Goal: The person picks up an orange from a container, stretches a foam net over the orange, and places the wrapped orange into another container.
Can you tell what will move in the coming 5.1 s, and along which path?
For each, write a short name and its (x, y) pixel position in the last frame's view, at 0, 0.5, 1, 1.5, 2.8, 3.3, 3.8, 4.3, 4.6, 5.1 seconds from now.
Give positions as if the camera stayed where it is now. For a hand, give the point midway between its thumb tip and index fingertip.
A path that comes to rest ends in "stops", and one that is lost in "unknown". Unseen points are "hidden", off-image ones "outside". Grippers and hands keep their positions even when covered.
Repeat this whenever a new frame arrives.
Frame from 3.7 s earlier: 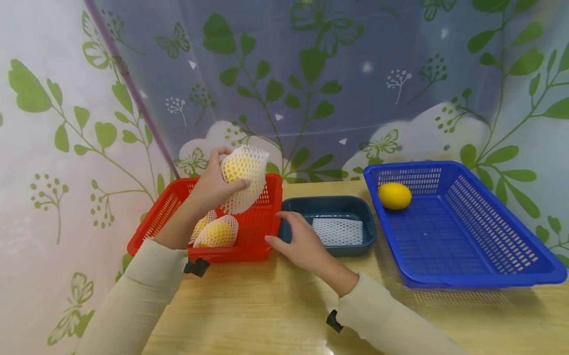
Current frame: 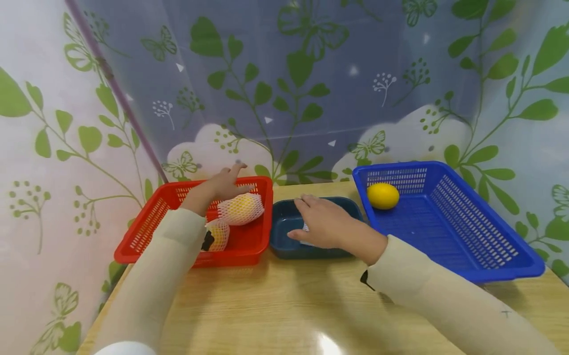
yellow orange: (383, 196) (383, 196) (383, 196) (383, 196) (379, 194) (380, 195) (384, 190) (382, 188) (372, 190) (339, 212)
left hand: (252, 177) (292, 189) (347, 217) (378, 238) (386, 246) (387, 246) unknown
right hand: (292, 215) (343, 212) (378, 197) (380, 182) (374, 193) (376, 193) (380, 189) (376, 186) (368, 187) (340, 207)

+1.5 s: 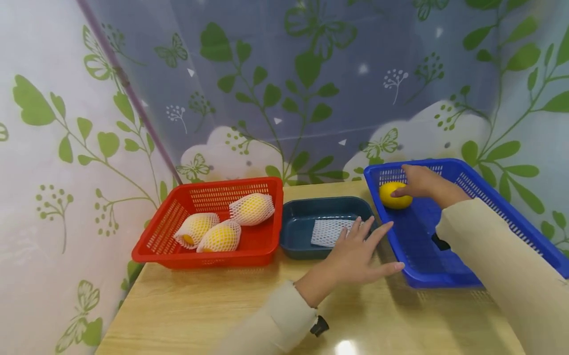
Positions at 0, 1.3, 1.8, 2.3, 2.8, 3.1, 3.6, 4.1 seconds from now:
yellow orange: (396, 196) (392, 194) (393, 194) (397, 190) (394, 188) (384, 189) (349, 212) (329, 244)
left hand: (391, 238) (400, 247) (401, 246) unknown
right hand: (392, 181) (387, 192) (389, 192) (392, 189) (388, 186) (380, 186) (351, 207) (333, 237)

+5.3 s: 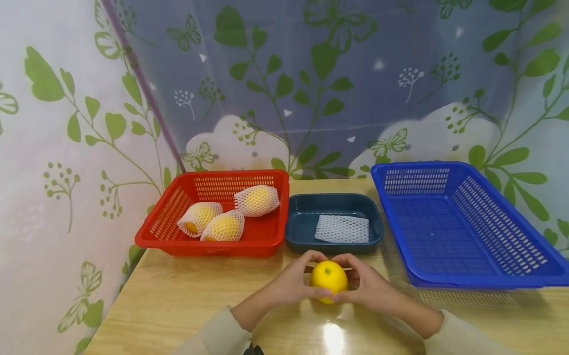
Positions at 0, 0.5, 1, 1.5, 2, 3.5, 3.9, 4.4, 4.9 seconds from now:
right hand: (328, 273) (332, 270) (330, 223) (329, 191) (333, 201) (344, 218) (348, 206) (337, 217) (346, 221)

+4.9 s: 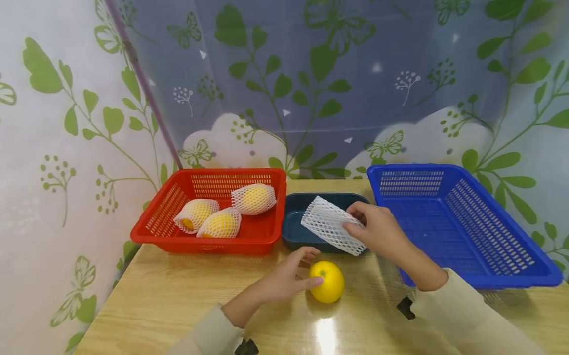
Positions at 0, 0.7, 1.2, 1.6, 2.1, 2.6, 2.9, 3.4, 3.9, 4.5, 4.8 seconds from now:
white foam net sleeve: (333, 226) (327, 232) (327, 233) (328, 238) (316, 271) (315, 262) (320, 252) (325, 253) (328, 273) (327, 279) (327, 278)
left hand: (319, 260) (308, 220) (304, 222) (305, 222) (314, 247) unknown
right hand: (342, 220) (336, 232) (338, 222) (343, 189) (324, 221) (327, 241) (331, 243) (333, 253) (338, 265) (341, 272) (341, 272)

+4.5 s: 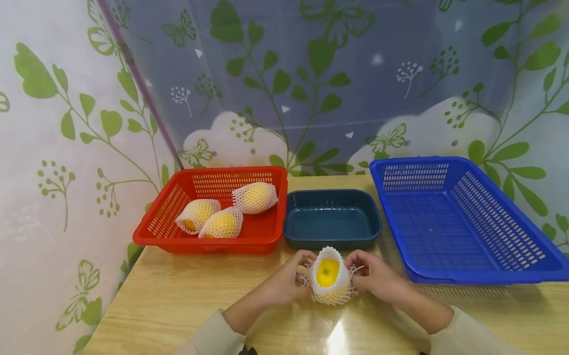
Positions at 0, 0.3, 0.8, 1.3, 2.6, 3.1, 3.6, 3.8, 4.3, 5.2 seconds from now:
yellow orange: (330, 279) (330, 278) (331, 278) (330, 278) (329, 251) (327, 251) (334, 250) stops
white foam net sleeve: (330, 278) (330, 277) (330, 279) (330, 278) (330, 242) (329, 242) (335, 248) (335, 248) (331, 251) (333, 253)
left hand: (313, 271) (313, 270) (315, 263) (316, 263) (310, 228) (310, 228) (315, 235) stops
right hand: (345, 270) (345, 270) (342, 266) (342, 266) (340, 234) stops

